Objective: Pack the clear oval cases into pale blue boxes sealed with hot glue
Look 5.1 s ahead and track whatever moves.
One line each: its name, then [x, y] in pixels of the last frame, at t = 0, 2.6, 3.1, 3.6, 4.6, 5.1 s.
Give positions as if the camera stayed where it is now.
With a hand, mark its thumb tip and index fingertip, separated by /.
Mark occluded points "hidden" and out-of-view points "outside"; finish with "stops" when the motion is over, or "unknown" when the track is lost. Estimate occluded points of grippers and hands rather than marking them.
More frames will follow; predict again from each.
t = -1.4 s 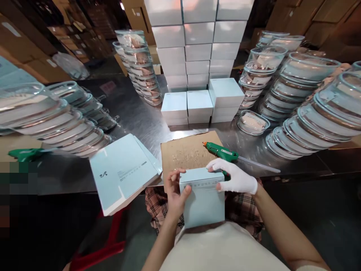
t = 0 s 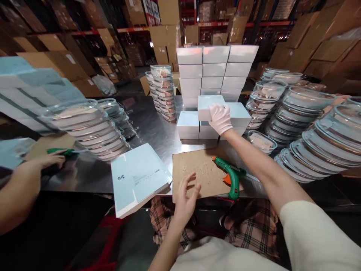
pale blue box: [211, 107] [212, 114] stops
pale blue box: [138, 178] [202, 208] [214, 208] [218, 213] [209, 211] [213, 208]
green hot glue gun: [231, 172] [231, 172] [231, 172] [231, 172] [260, 168] hidden
left hand: [195, 184]/[192, 174] [179, 236]/[175, 207] [208, 243]/[200, 212] [215, 237]/[207, 213] [201, 200]/[197, 195] [210, 200]/[207, 193]

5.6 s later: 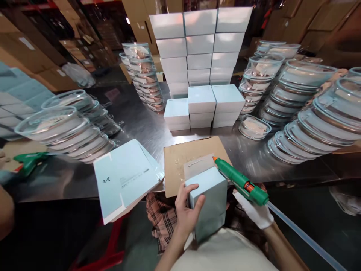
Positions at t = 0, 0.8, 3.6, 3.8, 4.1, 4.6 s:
pale blue box: [208, 202] [210, 208] [190, 178] [200, 175] [198, 177] [195, 178]
clear oval case: [254, 127] [254, 127] [225, 144] [192, 169] [195, 174] hidden
left hand: [201, 194]/[197, 188] [194, 197]/[191, 190] [166, 205]/[169, 159] [176, 192]/[175, 164] [178, 195]/[169, 172] [180, 187]/[178, 178]

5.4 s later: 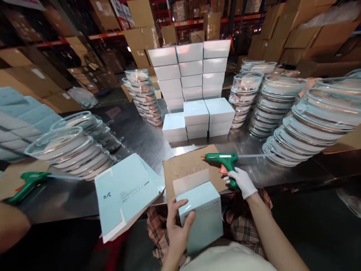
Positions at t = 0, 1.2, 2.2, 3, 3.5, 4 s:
pale blue box: [200, 213] [205, 205] [204, 205] [173, 168] [171, 112] [172, 114]
pale blue box: [126, 193] [126, 193] [126, 193] [126, 193] [126, 193] [110, 193]
green hot glue gun: [225, 161] [238, 176] [219, 166] stops
left hand: [189, 208]/[184, 202] [197, 196]/[193, 191] [192, 194]/[182, 183] [135, 187]/[138, 178] [101, 217]/[99, 210] [98, 201]/[81, 203]
right hand: [225, 169]/[228, 170] [232, 188]/[233, 188] [220, 201]/[208, 185] [188, 175]/[183, 176] [172, 118]/[168, 115] [205, 180]/[199, 175]

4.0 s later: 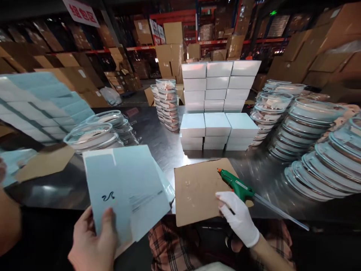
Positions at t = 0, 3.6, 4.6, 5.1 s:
pale blue box: [125, 196] [226, 241] [216, 239] [228, 235]
green hot glue gun: [238, 187] [238, 187] [259, 181] [255, 183]
left hand: [115, 203]/[99, 202] [213, 263]/[199, 231] [205, 226]/[200, 218] [222, 221]/[217, 211]
right hand: [223, 201]/[217, 194] [248, 232]/[248, 216] [249, 193]/[253, 194] unknown

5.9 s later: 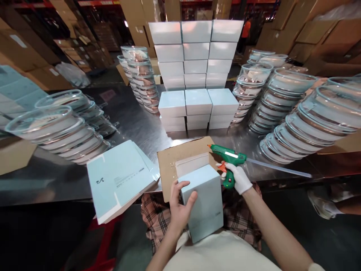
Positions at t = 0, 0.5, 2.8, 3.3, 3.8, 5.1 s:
pale blue box: [202, 202] [207, 206] [205, 178] [198, 179] [197, 171] [202, 195]
green hot glue gun: [229, 158] [225, 154] [225, 154] [225, 154] [225, 154] [239, 148]
clear oval case: [340, 99] [340, 99] [257, 154] [215, 148] [196, 171] hidden
left hand: [193, 192]/[188, 186] [195, 194]/[189, 187] [193, 205]/[189, 163] [181, 205]/[179, 166] [181, 189]/[171, 169] [194, 188]/[188, 184]
right hand: [225, 163]/[219, 168] [210, 172]/[206, 168] [258, 165]/[241, 159] [223, 170]/[203, 152] [239, 164]/[219, 149] [233, 164]/[237, 166]

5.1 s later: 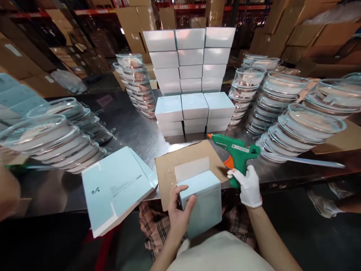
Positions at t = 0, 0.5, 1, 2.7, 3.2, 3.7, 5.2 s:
pale blue box: [201, 202] [207, 198] [200, 200] [200, 172] [222, 95] stops
pale blue box: [116, 188] [116, 188] [116, 188] [116, 188] [116, 188] [105, 182] [202, 196]
green hot glue gun: [237, 151] [217, 191] [236, 173] [222, 160] stops
left hand: [192, 195]/[187, 190] [200, 190]/[194, 184] [190, 191]/[184, 187] [175, 177]/[165, 167] [120, 175]/[101, 178] [83, 188]/[65, 195] [191, 221]/[190, 206]
right hand: [231, 167]/[236, 169] [215, 200]/[217, 198] [227, 181]/[226, 180] [218, 177]/[224, 156] [237, 79]/[235, 80] [236, 109]/[238, 102] unknown

